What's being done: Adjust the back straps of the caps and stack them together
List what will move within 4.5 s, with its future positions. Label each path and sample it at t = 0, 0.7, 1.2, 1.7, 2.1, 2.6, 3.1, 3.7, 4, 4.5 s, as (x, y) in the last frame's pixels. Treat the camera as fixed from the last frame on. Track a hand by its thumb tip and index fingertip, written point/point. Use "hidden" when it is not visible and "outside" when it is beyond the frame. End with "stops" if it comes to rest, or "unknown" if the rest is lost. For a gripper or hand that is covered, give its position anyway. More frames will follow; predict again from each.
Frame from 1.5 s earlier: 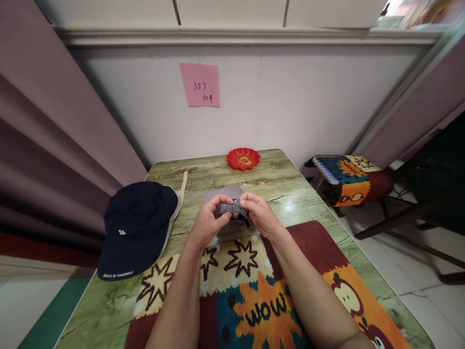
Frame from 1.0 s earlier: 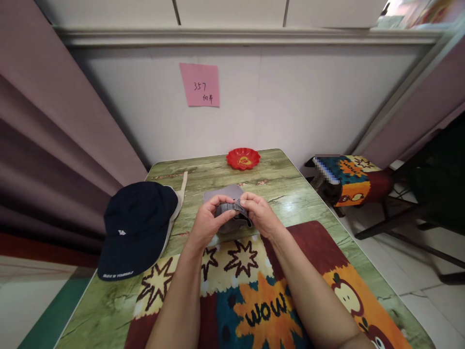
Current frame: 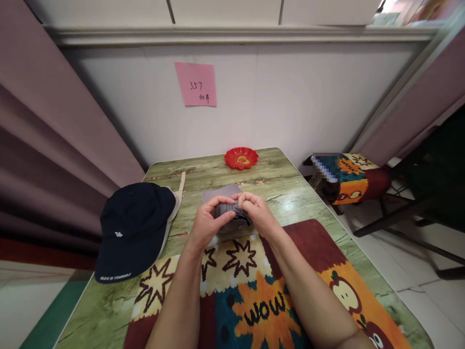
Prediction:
left hand: (235, 213)/(233, 204) (237, 215)/(234, 207) (236, 217)/(235, 208) (237, 220)/(235, 210) (233, 212)/(229, 204) (228, 207)/(227, 201) (227, 206)/(223, 206) (218, 208)/(214, 211) (221, 205)/(219, 196) (232, 210)/(223, 204)
right hand: (239, 205)/(241, 208) (238, 211)/(241, 213) (237, 212)/(242, 214) (237, 214)/(240, 213) (234, 216)/(234, 202) (229, 210)/(228, 201) (229, 210)/(227, 200) (229, 210)/(228, 202) (229, 211)/(225, 201) (234, 211)/(228, 200)

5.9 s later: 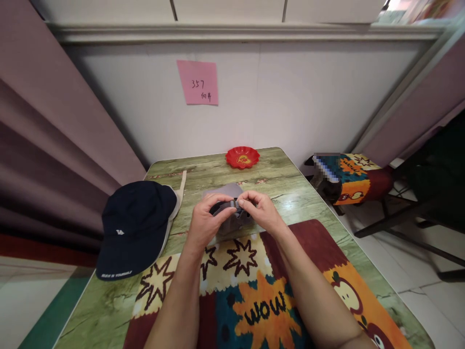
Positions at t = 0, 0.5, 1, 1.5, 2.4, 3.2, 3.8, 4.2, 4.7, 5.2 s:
left hand: (234, 208)/(232, 202) (234, 207)/(231, 201) (231, 207)/(229, 200) (233, 208)/(232, 201) (233, 210)/(234, 200) (228, 207)/(219, 210) (227, 210)/(219, 214) (220, 207)/(214, 209) (215, 205)/(215, 210) (217, 201)/(219, 202)
right hand: (239, 202)/(239, 206) (236, 202)/(236, 207) (235, 204)/(234, 205) (235, 203)/(236, 205) (233, 209)/(234, 200) (234, 206)/(235, 200) (230, 212)/(228, 204) (233, 208)/(231, 200) (242, 218)/(240, 212) (244, 207)/(247, 204)

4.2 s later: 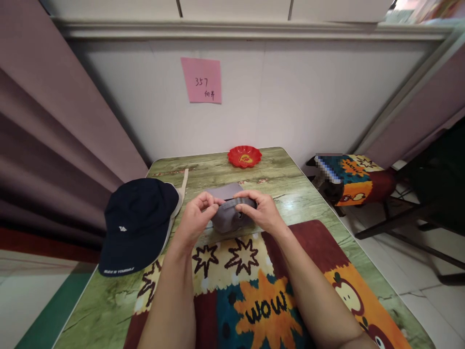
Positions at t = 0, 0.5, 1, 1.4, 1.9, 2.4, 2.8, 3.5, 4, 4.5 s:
gray baseball cap: (230, 213) (226, 213) (235, 210) (235, 213) (236, 213) (232, 214) (242, 208) (233, 218) (235, 212) (234, 218)
left hand: (223, 206)/(216, 207) (218, 204)/(218, 209) (220, 199)/(221, 200) (231, 204)/(230, 211) (231, 203)/(230, 209) (212, 197)/(216, 203) (228, 227)/(230, 215) (191, 186)/(204, 184) (225, 202)/(220, 192) (219, 205)/(215, 210)
right hand: (236, 207)/(234, 199) (244, 216)/(242, 210) (247, 206)/(249, 203) (234, 204)/(234, 210) (238, 214)/(238, 203) (254, 200)/(251, 202) (271, 180)/(266, 178) (246, 206)/(245, 177) (250, 195)/(253, 173) (249, 203)/(253, 211)

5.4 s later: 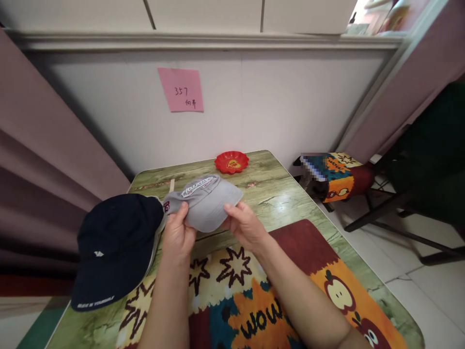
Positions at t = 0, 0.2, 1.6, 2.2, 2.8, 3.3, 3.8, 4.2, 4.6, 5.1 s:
gray baseball cap: (204, 201) (214, 198) hidden (288, 197) (287, 198) stops
navy baseball cap: (116, 247) (116, 247) (116, 247) (116, 247) (116, 247) (116, 247) (116, 247) (117, 249) (96, 251) (149, 278)
left hand: (189, 199)/(188, 197) (197, 200)/(199, 199) (231, 249)/(222, 231) (230, 265)/(227, 245) (230, 267)/(227, 247) (230, 268)/(227, 249) (117, 247)/(109, 235) (110, 228)/(98, 234) (74, 227)/(65, 234) (93, 236)/(68, 256)
right hand: (227, 203)/(220, 200) (233, 197)/(231, 194) unknown

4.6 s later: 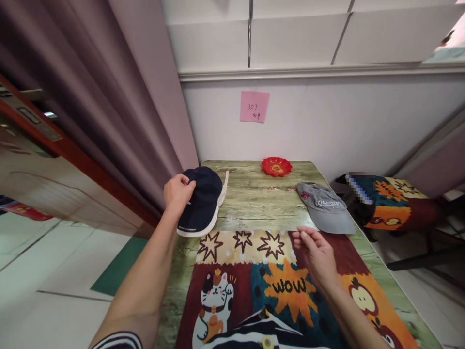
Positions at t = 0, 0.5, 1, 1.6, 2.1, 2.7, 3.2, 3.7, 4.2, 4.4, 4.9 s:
navy baseball cap: (200, 199) (245, 214) (270, 218) (264, 230) (263, 210) (264, 224) (263, 224) (266, 224) stops
left hand: (193, 183)/(189, 185) (232, 184)/(221, 190) (239, 198)/(252, 207) (234, 191)/(249, 197) (250, 206)/(248, 200) (253, 216)/(253, 216) (254, 208)/(253, 208) (251, 213)/(251, 210) (259, 215)/(251, 212) (255, 215)/(254, 216) (255, 219)/(260, 218)
right hand: (302, 233)/(299, 229) (276, 196)/(262, 195) (300, 188)/(281, 188) (297, 194)/(275, 201) (286, 211)/(286, 205) (274, 214)/(277, 220) (280, 215)/(277, 201) (282, 211)/(281, 202) (282, 206)/(277, 209) (280, 205)/(271, 209) (265, 220)/(261, 214)

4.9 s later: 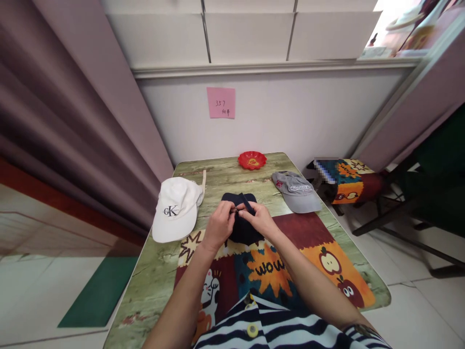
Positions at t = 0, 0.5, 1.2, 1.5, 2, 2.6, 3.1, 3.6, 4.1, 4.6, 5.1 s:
left hand: (231, 213)/(235, 212) (235, 211)/(234, 208) (235, 209)/(236, 206) (232, 206)/(232, 207) (224, 204)/(220, 204) (228, 205)/(226, 206) (230, 206)/(228, 206) (231, 207)/(230, 208) (231, 206)/(229, 207) (234, 208)/(231, 207) (235, 209)/(233, 208)
right hand: (240, 212)/(237, 208) (241, 207)/(238, 209) (237, 204)/(237, 206) (238, 200)/(235, 205) (239, 203)/(235, 208) (240, 203)/(239, 208) (239, 205)/(238, 211) (238, 206)/(237, 212) (241, 208)/(240, 211) stops

